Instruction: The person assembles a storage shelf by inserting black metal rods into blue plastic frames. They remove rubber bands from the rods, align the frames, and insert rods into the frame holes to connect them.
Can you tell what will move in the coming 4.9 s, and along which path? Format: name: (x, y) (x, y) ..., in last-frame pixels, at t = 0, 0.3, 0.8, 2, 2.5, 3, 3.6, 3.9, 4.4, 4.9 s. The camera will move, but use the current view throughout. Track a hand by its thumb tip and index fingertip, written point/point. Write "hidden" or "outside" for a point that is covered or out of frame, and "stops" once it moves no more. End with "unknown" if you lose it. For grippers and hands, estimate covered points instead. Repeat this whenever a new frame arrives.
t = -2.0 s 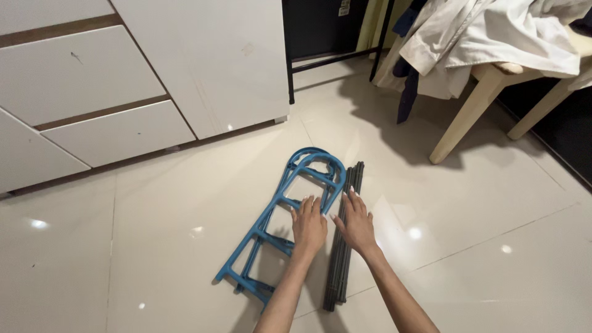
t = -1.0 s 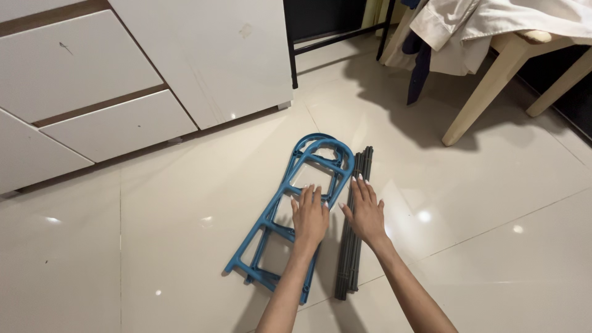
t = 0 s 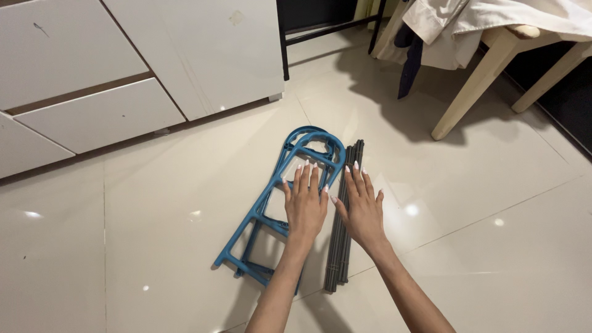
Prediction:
bundle of black metal rods: (352, 213) (352, 213) (352, 213) (352, 213) (350, 205) (354, 213) (352, 198) (334, 194) (363, 186) (362, 194)
orange rubber band: hidden hidden hidden hidden hidden (354, 156) (334, 145) (310, 160) (335, 167) (369, 177)
left hand: (326, 188)/(315, 168) (329, 193)/(317, 170) (329, 194)/(318, 170) (319, 221)/(322, 203) (317, 225)/(318, 204) (322, 222)/(316, 206) (341, 188)/(335, 176) (318, 154)/(318, 152) (381, 177)/(370, 167) (385, 187)/(376, 146)
right hand: (334, 199)/(348, 170) (334, 200)/(349, 171) (335, 199)/(349, 170) (332, 222)/(345, 198) (335, 225)/(360, 201) (343, 224)/(352, 219) (350, 220)/(358, 224) (347, 229)/(353, 225) (347, 188)/(349, 188) (349, 184)/(350, 182)

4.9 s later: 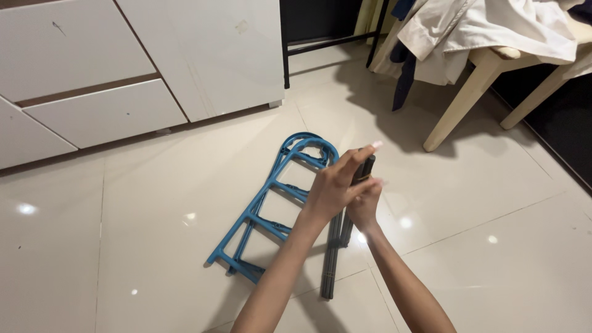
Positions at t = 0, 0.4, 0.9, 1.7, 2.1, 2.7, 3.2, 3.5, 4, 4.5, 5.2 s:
bundle of black metal rods: (357, 192) (360, 193) (366, 196) (363, 195) (365, 192) (364, 209) (358, 218) (360, 208) (355, 202) (355, 206) (356, 207)
orange rubber band: (364, 177) hidden hidden hidden (381, 175) hidden hidden hidden (380, 164) hidden hidden
left hand: (380, 183)/(373, 142) (386, 168)/(386, 144) (395, 171)/(394, 147) (393, 176)/(391, 148) (401, 182)/(394, 151) (401, 188)/(399, 166) (390, 190)/(392, 165) (393, 182)/(393, 159) (385, 178)/(381, 143) (386, 170)/(380, 148) (386, 176)/(385, 156)
right hand: (345, 182)/(346, 180) (352, 178)/(351, 183) (358, 178)/(358, 183) (358, 179)/(356, 185) (359, 179)/(361, 175) (361, 184)/(359, 188) (355, 188)/(354, 198) (356, 185)/(355, 193) (355, 175)/(354, 176) (351, 167)/(356, 165) (351, 170)/(356, 168)

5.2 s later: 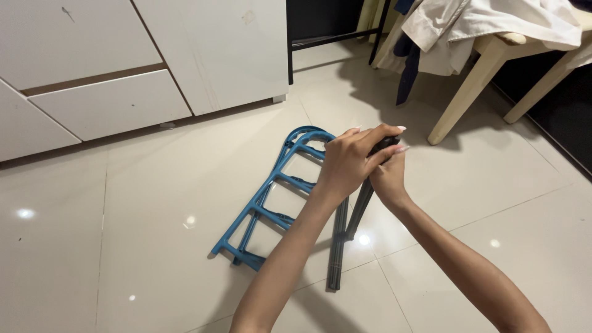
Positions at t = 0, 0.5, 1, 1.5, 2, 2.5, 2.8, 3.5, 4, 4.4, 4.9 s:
bundle of black metal rods: (369, 186) (371, 179) (379, 173) (364, 178) (355, 178) (358, 180) (357, 181) (359, 178) (353, 179) (365, 172) (361, 172)
orange rubber band: hidden hidden hidden hidden hidden (378, 139) (377, 139) (378, 133) (365, 144) (387, 126) (382, 127)
left hand: (402, 150)/(400, 130) (393, 140)/(392, 125) (405, 142)/(410, 127) (403, 145)/(402, 135) (386, 139)/(385, 129) (374, 134)/(379, 142) (375, 133)/(386, 123) (388, 144)/(393, 124) (366, 126)/(369, 122) (369, 143)/(378, 124) (376, 137)/(376, 119)
right hand: (364, 150)/(368, 147) (377, 148)/(387, 131) (392, 143)/(395, 127) (380, 151)/(389, 130) (366, 150)/(371, 126) (364, 158)/(367, 137) (355, 156)/(358, 146) (362, 157)/(361, 145) (351, 165)/(357, 132) (369, 150)/(375, 120) (362, 150)/(371, 121)

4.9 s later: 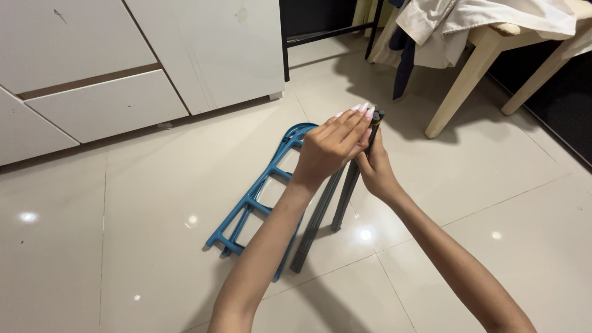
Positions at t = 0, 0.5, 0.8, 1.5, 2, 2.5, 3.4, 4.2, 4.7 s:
bundle of black metal rods: (355, 168) (351, 167) (345, 170) (350, 169) (345, 168) (340, 169) (333, 168) (329, 169) (323, 165)
orange rubber band: (375, 123) (366, 116) (353, 103) (369, 143) (361, 136) (355, 136) (380, 183) (392, 195) (392, 195)
left hand: (369, 133)/(368, 115) (356, 122)/(356, 108) (352, 104)/(353, 86) (363, 149)/(366, 141) (357, 139)/(360, 131) (352, 140)/(353, 130) (337, 137)/(317, 132) (339, 164)/(338, 158) (265, 143)/(220, 149)
right hand: (356, 146)/(365, 118) (351, 145)/(354, 130) (341, 151)/(341, 135) (346, 154)/(346, 140) (368, 139)/(362, 140) (359, 143)/(355, 138) (389, 179)/(392, 180) (332, 212)/(334, 193) (362, 180)/(369, 179)

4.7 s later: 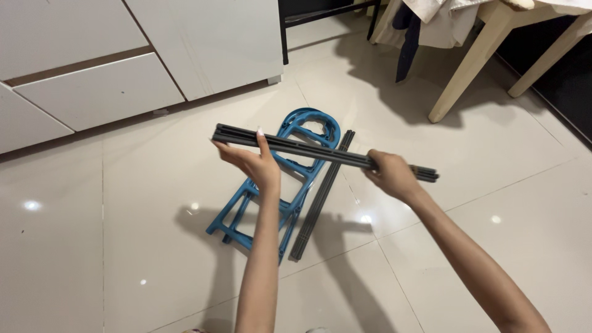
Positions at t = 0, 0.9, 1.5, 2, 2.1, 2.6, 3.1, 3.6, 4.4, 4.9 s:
bundle of black metal rods: (324, 154) (323, 161) (375, 150) (352, 162) (352, 162) (345, 162) (347, 162) (345, 163) (345, 166) (348, 173)
orange rubber band: (416, 172) (385, 113) (391, 98) (365, 127) (364, 127) (355, 109) (357, 106) (353, 111) (352, 94) (346, 100)
left hand: (262, 132)/(215, 139) (328, 166)/(320, 152) (356, 157)/(347, 146) (359, 134)/(358, 123) (353, 138)/(356, 123) (354, 108)/(356, 103) (354, 111)/(363, 100) (346, 112)/(353, 87) (348, 94)/(350, 100) (343, 101)/(348, 105)
right hand: (364, 169)/(371, 167) (357, 155)/(403, 114) (378, 131)/(364, 132) (353, 145)/(351, 126) (353, 145)/(351, 124) (345, 142)/(344, 124) (340, 146)/(341, 135) (336, 149)/(335, 138) (337, 155)/(335, 148) (342, 163)/(341, 156)

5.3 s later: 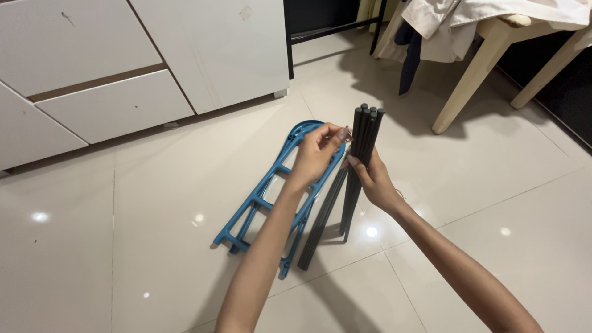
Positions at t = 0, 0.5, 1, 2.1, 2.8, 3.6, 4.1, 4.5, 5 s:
bundle of black metal rods: (357, 170) (345, 169) (343, 171) (342, 170) (341, 176) (347, 185) (386, 198) (376, 204) (360, 210)
orange rubber band: (348, 137) (366, 147) (362, 147) hidden (365, 177) stops
left hand: (344, 133)/(349, 135) (364, 154)/(365, 148) (363, 154)/(361, 146) (354, 153)/(357, 147) (350, 154)/(351, 143) (331, 147)/(303, 141) (376, 179)/(347, 166) (373, 188)/(355, 179) (354, 186)/(338, 183)
right hand: (352, 158)/(350, 144) (357, 165)/(353, 152) (367, 149)/(364, 144) (412, 174)/(410, 170) (361, 198)/(359, 178) (346, 204)/(351, 197) (383, 207)/(390, 205) (373, 208)/(378, 199) (377, 193)/(366, 178)

